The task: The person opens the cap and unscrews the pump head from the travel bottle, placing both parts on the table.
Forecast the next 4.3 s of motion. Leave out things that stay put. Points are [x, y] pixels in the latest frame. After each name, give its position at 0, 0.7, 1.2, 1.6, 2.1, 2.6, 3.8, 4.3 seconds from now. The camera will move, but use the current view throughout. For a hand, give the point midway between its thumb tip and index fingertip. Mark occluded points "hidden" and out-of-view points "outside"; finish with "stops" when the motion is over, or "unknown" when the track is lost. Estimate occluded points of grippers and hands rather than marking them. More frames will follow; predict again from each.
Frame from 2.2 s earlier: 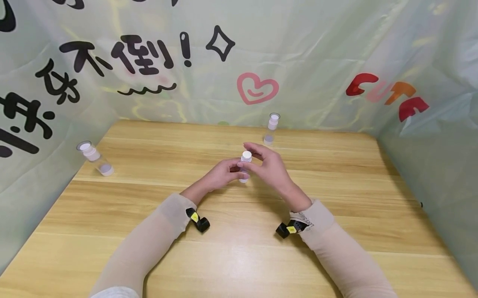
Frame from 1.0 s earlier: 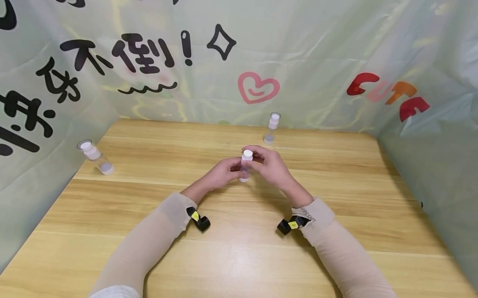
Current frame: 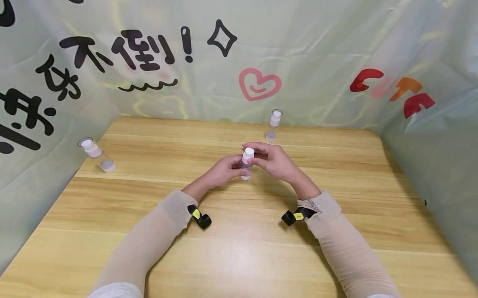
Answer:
white pump head: [249, 155] [248, 154] [248, 154] [248, 154] [248, 153] [250, 152] [257, 147] [263, 142]
right hand: [249, 154] [250, 151] [248, 151] [248, 153] [249, 153] [250, 151] [258, 143] [265, 138]

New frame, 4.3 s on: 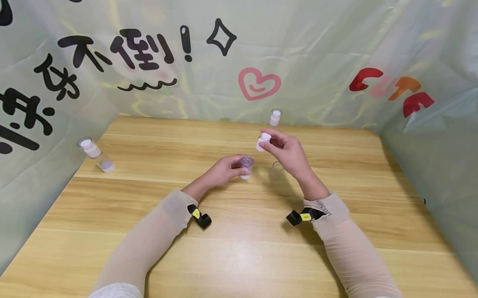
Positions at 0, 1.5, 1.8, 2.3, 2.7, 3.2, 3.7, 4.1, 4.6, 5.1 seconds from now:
white pump head: [263, 142] [287, 149] [291, 152] [297, 160] [300, 164] [300, 168] [301, 170] stops
right hand: [264, 137] [289, 143] [293, 147] [299, 153] [301, 159] [301, 164] [302, 168] stops

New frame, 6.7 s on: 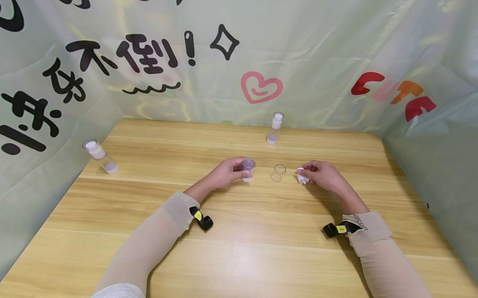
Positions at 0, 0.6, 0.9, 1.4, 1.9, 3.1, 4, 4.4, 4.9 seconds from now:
right hand: [304, 170] [304, 170] [303, 171] [307, 171] [307, 172] [306, 161] [293, 129] [287, 120] [279, 115]

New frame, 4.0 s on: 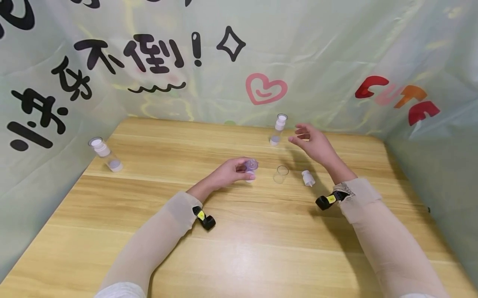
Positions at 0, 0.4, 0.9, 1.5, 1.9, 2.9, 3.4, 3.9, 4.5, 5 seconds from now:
clear travel bottle with white pump: [278, 131] [278, 131] [278, 131] [277, 133] [275, 136] [260, 146] [251, 150] [244, 153] [238, 160] [234, 165]
clear plastic cap: [282, 118] [282, 118] [282, 119] [280, 121] [278, 124] [263, 132] [253, 137] [246, 141] [239, 147] [235, 153]
left hand: [260, 171] [259, 170] [258, 169] [255, 160] [251, 154] [256, 146] [258, 149] [253, 156] [248, 162] [245, 166]
right hand: [296, 131] [291, 122] [283, 117] [282, 120] [279, 124] [263, 134] [254, 138] [247, 143] [240, 150] [236, 154]

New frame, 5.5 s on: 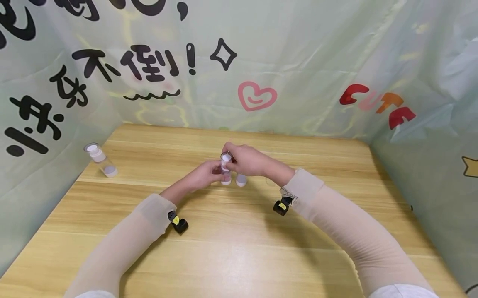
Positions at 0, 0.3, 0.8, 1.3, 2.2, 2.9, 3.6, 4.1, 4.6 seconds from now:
clear travel bottle with white pump: [226, 171] [225, 173] [226, 178] [230, 185] [236, 193] [239, 193] stops
clear plastic cap: [226, 158] [224, 160] [226, 165] [231, 173] [238, 181] [241, 182] [241, 181] [241, 182] [248, 173]
left hand: [236, 172] [235, 175] [235, 183] [239, 191] [244, 200] [247, 197] stops
right hand: [227, 160] [226, 163] [227, 170] [232, 177] [237, 188] [238, 185] [238, 185] [239, 187] [245, 176]

